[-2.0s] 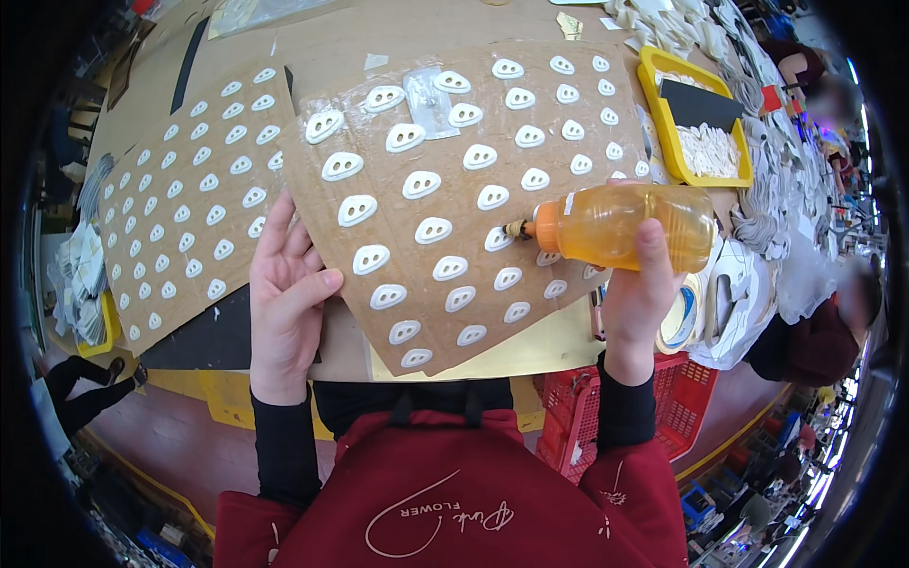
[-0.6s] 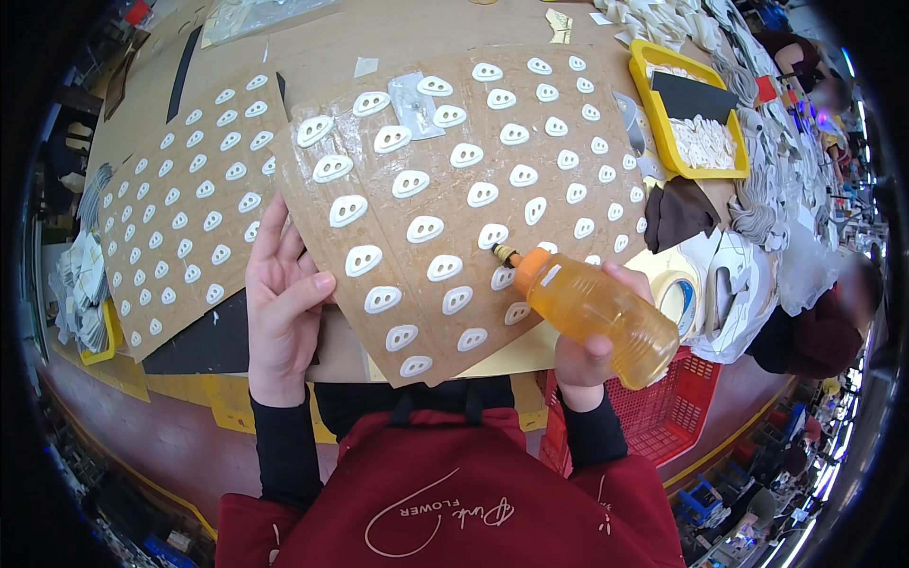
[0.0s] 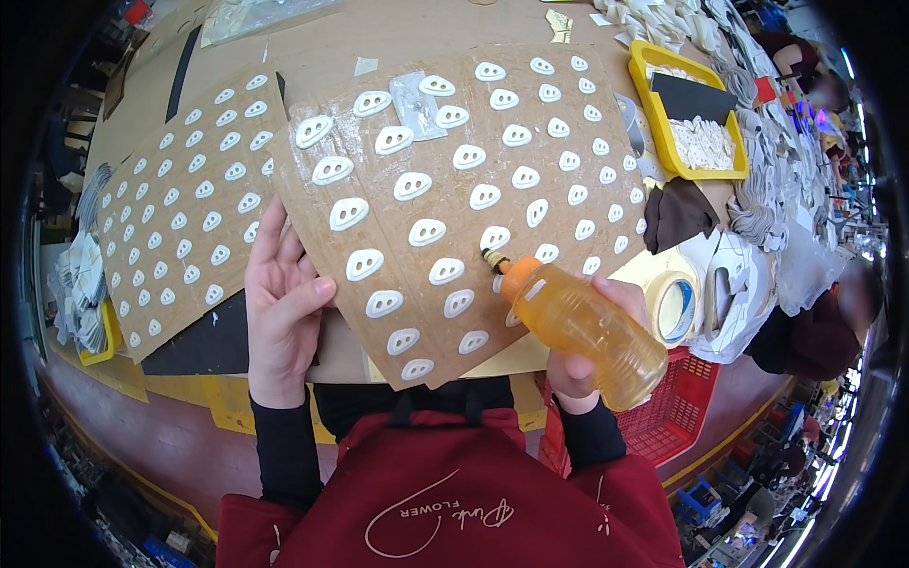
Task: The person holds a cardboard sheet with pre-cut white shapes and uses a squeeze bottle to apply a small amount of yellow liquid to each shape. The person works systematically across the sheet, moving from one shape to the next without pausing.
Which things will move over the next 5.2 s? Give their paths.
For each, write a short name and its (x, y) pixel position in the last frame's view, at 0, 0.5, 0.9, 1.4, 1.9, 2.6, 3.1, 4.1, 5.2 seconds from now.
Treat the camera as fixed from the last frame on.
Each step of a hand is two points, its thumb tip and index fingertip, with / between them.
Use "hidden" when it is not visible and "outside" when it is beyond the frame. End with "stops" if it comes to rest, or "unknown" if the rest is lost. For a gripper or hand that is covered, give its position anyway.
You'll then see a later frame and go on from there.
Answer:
squeeze bottle of yellow liquid with orange cap: (584, 324) (599, 316) (587, 326) (595, 297) (711, 212) (620, 219) (612, 219) (591, 243) (619, 215)
right hand: (553, 373)/(599, 277) (586, 352)/(617, 272) (550, 379)/(598, 280) (539, 319)/(609, 237) (749, 204)/(684, 165) (661, 218)/(640, 177) (652, 217)/(628, 183) (643, 254)/(612, 191) (662, 204)/(636, 193)

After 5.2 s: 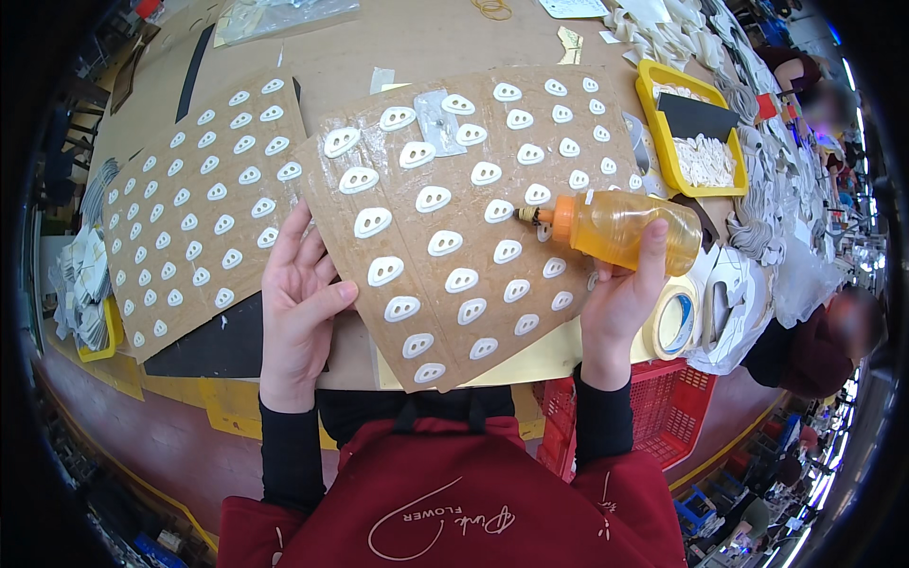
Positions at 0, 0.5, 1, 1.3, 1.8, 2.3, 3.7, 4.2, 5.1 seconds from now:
cardboard sheet with white shapes and a grey patch: (498, 210) (500, 211) (500, 213) (499, 212) (499, 212) (498, 212) (518, 275) (524, 280) (527, 285)
squeeze bottle of yellow liquid with orange cap: (625, 231) (625, 225) (627, 207) (628, 197) (610, 203) (619, 225) (645, 276) (645, 277) (634, 328)
right hand: (666, 222)/(642, 211) (661, 218)/(641, 205) (662, 196)/(647, 175) (655, 185)/(646, 161) (607, 198)/(622, 156) (630, 224)/(640, 173) (698, 296)/(660, 232) (696, 299)/(660, 235) (667, 375)/(643, 273)

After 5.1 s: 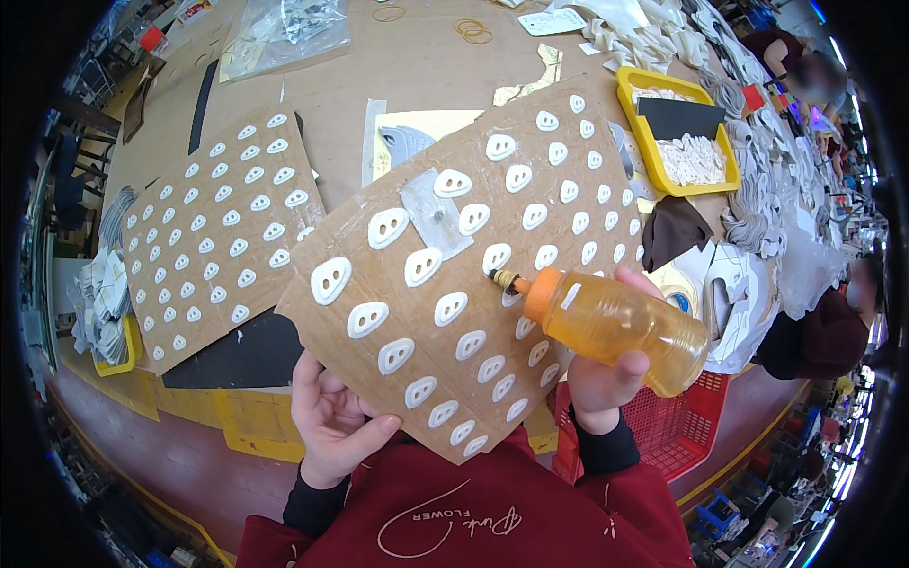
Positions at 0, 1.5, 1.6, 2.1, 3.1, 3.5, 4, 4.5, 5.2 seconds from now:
cardboard sheet with white shapes and a grey patch: (513, 291) (522, 303) (522, 304) (529, 295) (524, 292) (496, 273) (501, 284) (508, 291) (516, 297)
squeeze bottle of yellow liquid with orange cap: (615, 324) (651, 270) (653, 270) (673, 255) (655, 277) (722, 215) (640, 216) (635, 222) (648, 218)
left hand: (389, 416)/(316, 324) (398, 432)/(333, 345) (398, 433)/(334, 346) (403, 430)/(348, 345) (402, 423)/(345, 335) (381, 378)/(347, 295) (381, 385)/(357, 315) (384, 401)/(363, 329) (388, 406)/(373, 342)
right hand: (646, 365)/(624, 272) (701, 282)/(665, 221) (703, 284)/(666, 220) (726, 278)/(677, 195) (695, 315)/(657, 208) (775, 205)/(695, 161) (699, 223)/(649, 165) (688, 227)/(648, 171) (702, 229)/(660, 160)

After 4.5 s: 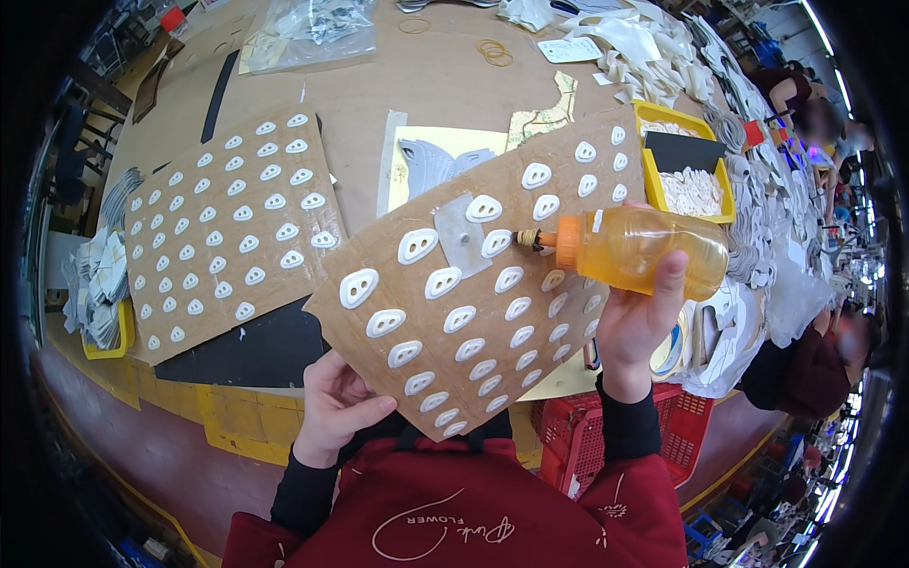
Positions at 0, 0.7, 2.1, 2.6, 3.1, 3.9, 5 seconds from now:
cardboard sheet with white shapes and a grey patch: (517, 308) (524, 314) (523, 310) (518, 306) (495, 286) (492, 284) (513, 309)
squeeze bottle of yellow liquid with orange cap: (641, 251) (654, 249) (621, 322) (623, 290) (721, 269) (664, 514) (598, 305)
left hand: (391, 407)/(373, 336) (395, 413)/(384, 350) (397, 409)/(388, 346) (396, 409)/(381, 338) (388, 360)/(371, 297) (383, 346)/(371, 294) unknown
right hand: (689, 259)/(654, 205) (702, 262)/(667, 196) (629, 370)/(635, 263) (644, 326)/(634, 238) (765, 282)/(712, 228) outside/(748, 553) (635, 320)/(603, 266)

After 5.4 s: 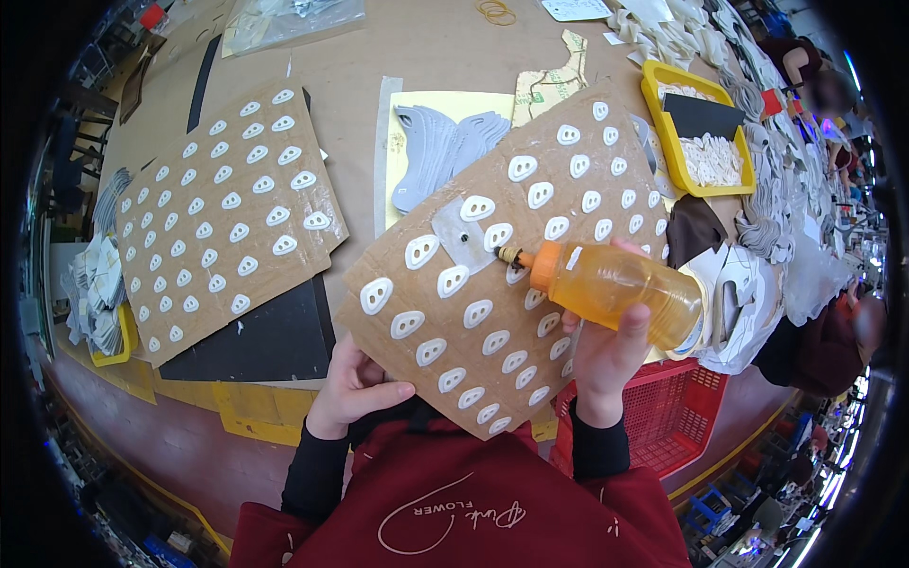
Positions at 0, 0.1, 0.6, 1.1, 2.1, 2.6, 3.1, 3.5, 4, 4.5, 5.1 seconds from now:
squeeze bottle of yellow liquid with orange cap: (615, 290) (611, 293) (752, 304) (643, 222) (622, 239) (605, 246) (650, 205) (629, 207) (622, 201) (615, 179) (590, 176)
right hand: (650, 309)/(617, 241) (640, 319)/(612, 245) (795, 327)/(744, 239) (687, 236)/(662, 174) (656, 254)/(640, 188) (629, 274)/(621, 193) (711, 202)/(664, 175) (680, 201)/(641, 175) (667, 189)/(636, 172) (660, 162)/(636, 135) (586, 175)/(600, 133)

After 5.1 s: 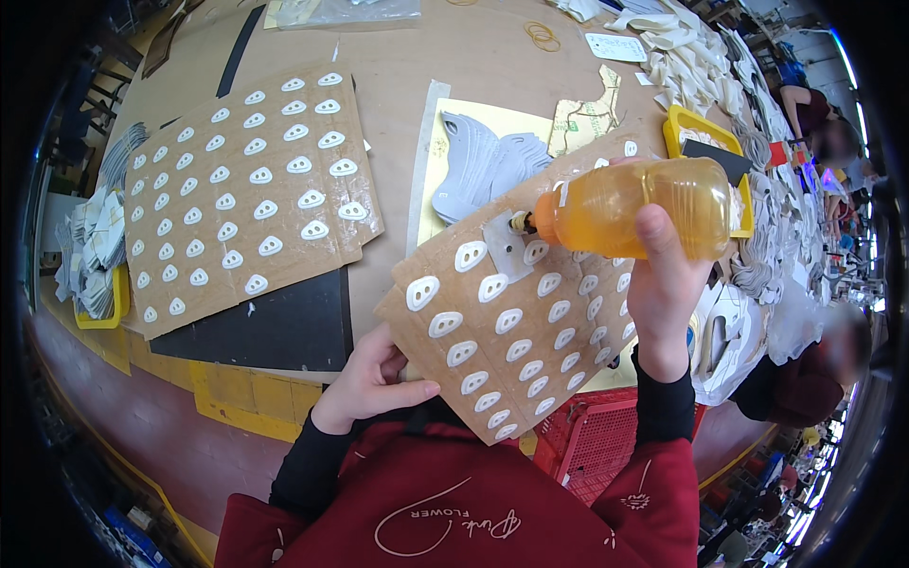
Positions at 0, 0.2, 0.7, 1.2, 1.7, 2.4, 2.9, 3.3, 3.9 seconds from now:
cardboard sheet with white shapes and a grey patch: (558, 311) (557, 309) (550, 301) (544, 287) (524, 236) (507, 231) (505, 229) (506, 230) hidden
squeeze bottle of yellow liquid with orange cap: (633, 210) (631, 222) (733, 268) (741, 319) (683, 367) (650, 377) (648, 391) (643, 398) (656, 389)
left hand: (431, 391)/(434, 320) (432, 389)/(433, 316) (422, 372)/(426, 321) (393, 337)/(404, 276) (393, 324)/(392, 251) (367, 321)/(379, 256) stops
right hand: (635, 209)/(645, 174) (627, 225)/(641, 187) (779, 271)/(748, 231) (782, 335)/(765, 290) (716, 380)/(698, 340) (679, 394)/(665, 353) (668, 416)/(662, 365) (660, 424)/(654, 368) (672, 409)/(669, 363)

